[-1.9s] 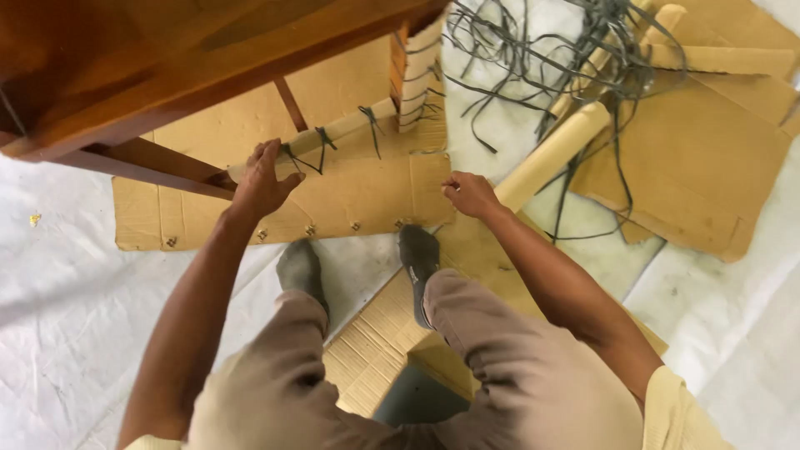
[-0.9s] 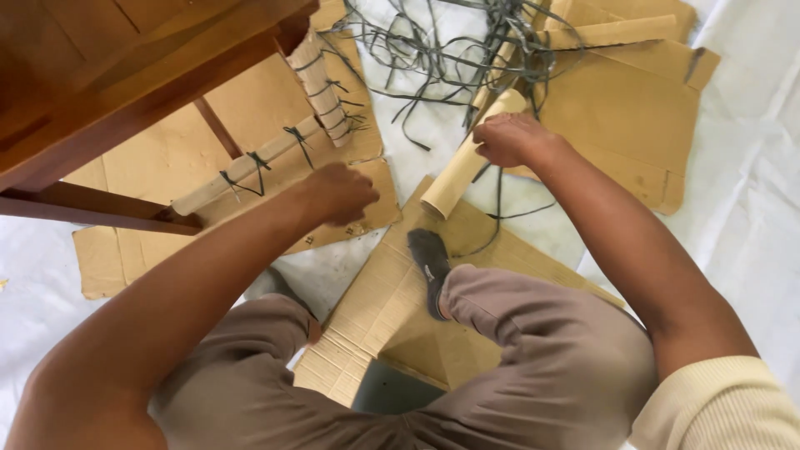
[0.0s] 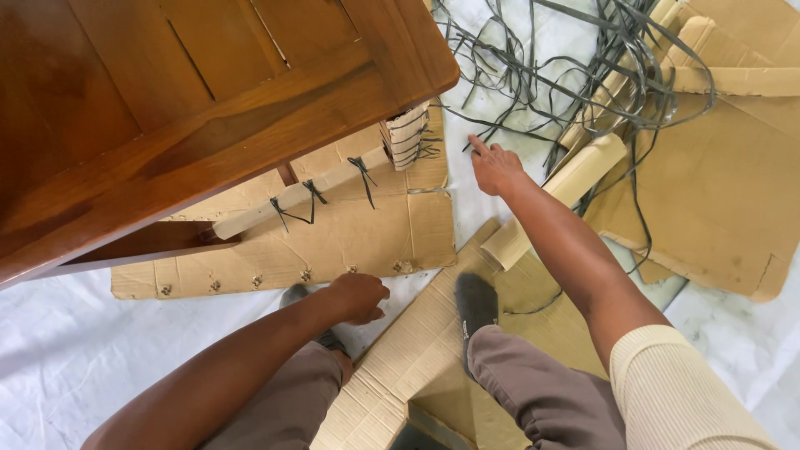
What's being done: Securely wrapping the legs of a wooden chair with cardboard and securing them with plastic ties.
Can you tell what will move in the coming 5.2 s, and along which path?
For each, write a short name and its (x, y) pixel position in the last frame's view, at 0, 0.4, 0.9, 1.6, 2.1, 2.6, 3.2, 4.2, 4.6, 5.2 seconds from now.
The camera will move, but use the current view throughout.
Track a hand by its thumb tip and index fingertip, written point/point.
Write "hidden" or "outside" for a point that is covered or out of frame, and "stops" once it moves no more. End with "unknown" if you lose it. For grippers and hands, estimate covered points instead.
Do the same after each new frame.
short dark plastic tie: (495, 125) (492, 142) (486, 236) (481, 443) (441, 364) (365, 357) (297, 364) (191, 311) (162, 297) (165, 286)
left hand: (380, 319)/(385, 300) (385, 317)/(389, 298) (417, 277)/(421, 241) (440, 278)/(440, 270) (418, 243)/(422, 239) (330, 245)/(338, 247) (221, 292)/(215, 278) (216, 220)/(215, 209) (253, 209)/(258, 209) (234, 208)/(236, 207)
right hand: (488, 171)/(480, 162) (477, 175)/(475, 167) (467, 242)/(455, 231) (464, 305)/(451, 286) (450, 265)/(445, 254) (434, 260)/(446, 258) (376, 264)/(388, 259) (256, 260)/(262, 264) (246, 239)/(245, 239) (236, 246)/(234, 240)

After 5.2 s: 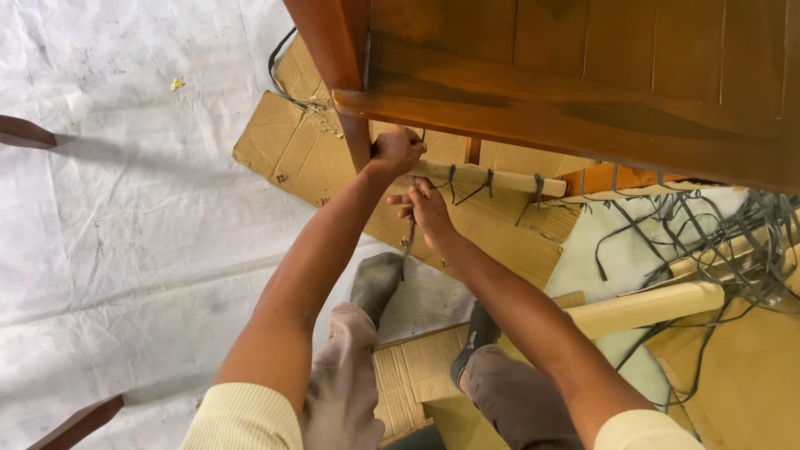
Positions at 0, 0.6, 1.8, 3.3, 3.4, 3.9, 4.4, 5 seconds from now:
short dark plastic tie: (414, 206) (413, 188) (413, 159) (418, 163) (419, 160) (420, 155) (414, 158) (408, 183)
left hand: (425, 148)/(420, 147) (400, 171)/(399, 165) (406, 173)/(403, 170) (415, 176)/(411, 163) (413, 179)/(413, 158) (415, 168)/(411, 162) (413, 164)/(405, 164) (404, 196)/(406, 198)
right hand: (412, 185)/(404, 176) (418, 210)/(417, 202) (423, 148)/(416, 159) (410, 187)/(407, 175) (409, 180)/(403, 171) (410, 178)/(402, 176) (408, 198)/(405, 208) (400, 224)/(399, 227)

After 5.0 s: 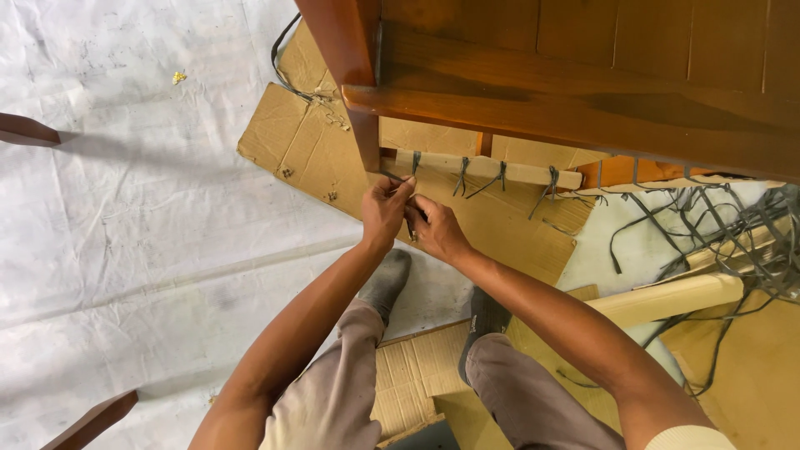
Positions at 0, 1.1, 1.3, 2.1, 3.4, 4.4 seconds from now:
left hand: (411, 179)/(413, 181) (413, 193)/(407, 192) (418, 167)/(419, 162) (417, 160)/(418, 155) (417, 170)/(415, 165) (412, 144)/(407, 143)
right hand: (407, 207)/(406, 210) (428, 169)/(426, 172) (425, 170)/(419, 168) (429, 163)/(426, 166) (429, 168)/(424, 169) (421, 182)/(422, 186)

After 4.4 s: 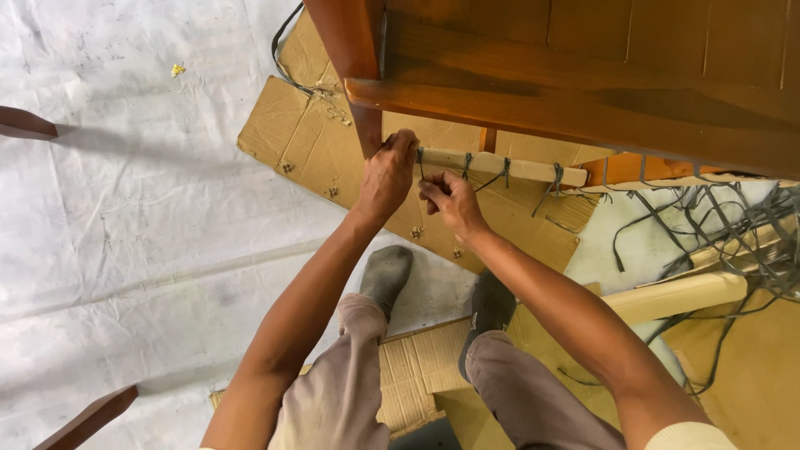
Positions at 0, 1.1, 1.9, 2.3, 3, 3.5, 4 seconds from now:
left hand: (413, 145)/(408, 143) (411, 158)/(414, 150) (411, 157)/(413, 152) (411, 157)/(411, 152) (412, 163)/(414, 157) (411, 159)/(410, 153) (412, 154)/(409, 153)
right hand: (423, 183)/(423, 186) (424, 159)/(423, 158) (425, 161)/(424, 155) (424, 164)/(423, 161) (423, 163)/(423, 162) (425, 180)/(430, 178) (421, 193)/(427, 193)

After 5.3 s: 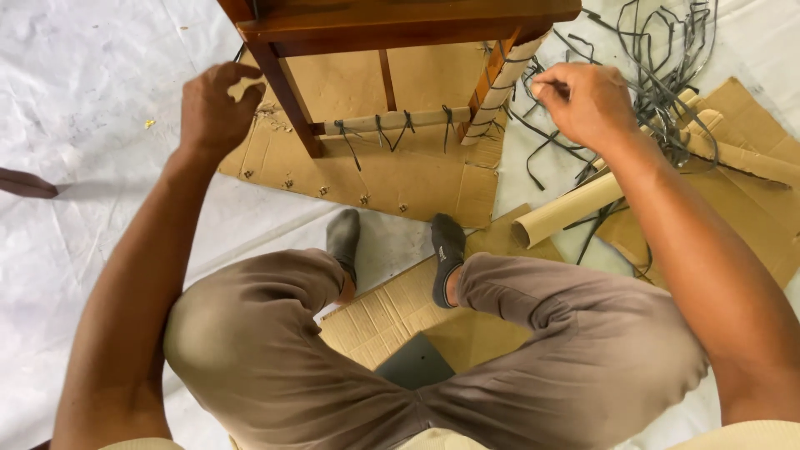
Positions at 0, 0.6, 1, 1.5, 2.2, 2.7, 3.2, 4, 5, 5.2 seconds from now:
wooden chair: (400, 31) (400, 31) outside outside outside outside outside outside stops
left hand: (260, 85)/(256, 71) outside outside outside outside outside outside (452, 120)/(409, 89) (429, 220)/(428, 195) (422, 235)/(423, 203)
right hand: (534, 86)/(537, 83) (492, 97)/(499, 73) (474, 60)/(499, 22) outside outside outside outside (517, 164)/(524, 152) (541, 192)/(544, 183) (525, 200)/(527, 185)

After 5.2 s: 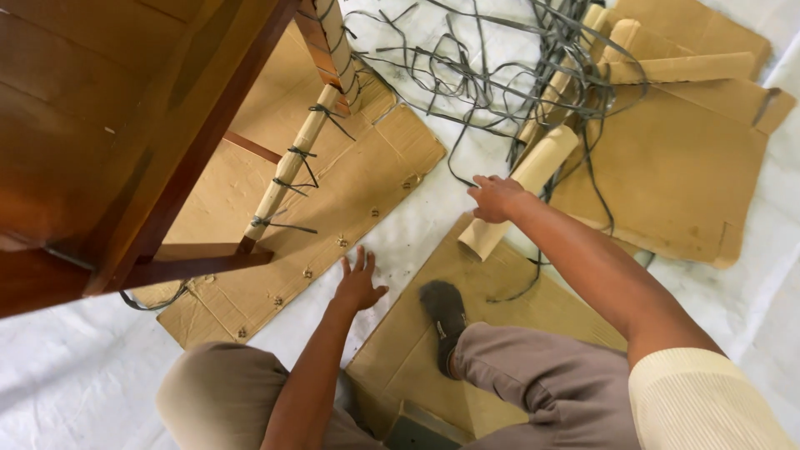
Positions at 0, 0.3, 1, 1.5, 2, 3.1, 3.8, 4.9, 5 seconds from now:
curled cardboard piece: (520, 190) (520, 190) (520, 190) (520, 190) (519, 225) (280, 258) (223, 256) (209, 240) (201, 244)
left hand: (384, 290)/(370, 253) (388, 296)/(370, 257) (386, 287)/(368, 255) (384, 287)/(369, 257) (386, 286)/(368, 255) (226, 318)/(219, 298) (176, 289)/(133, 271) (179, 249)/(119, 248) (177, 247)/(125, 249)
right hand: (471, 215)/(468, 191) (461, 205)/(456, 190) (442, 237)/(423, 228) (503, 236)/(476, 224) (495, 277)/(481, 249) (270, 298)/(271, 251) (195, 295)/(198, 258) (224, 280)/(219, 264) (232, 292)/(222, 273)

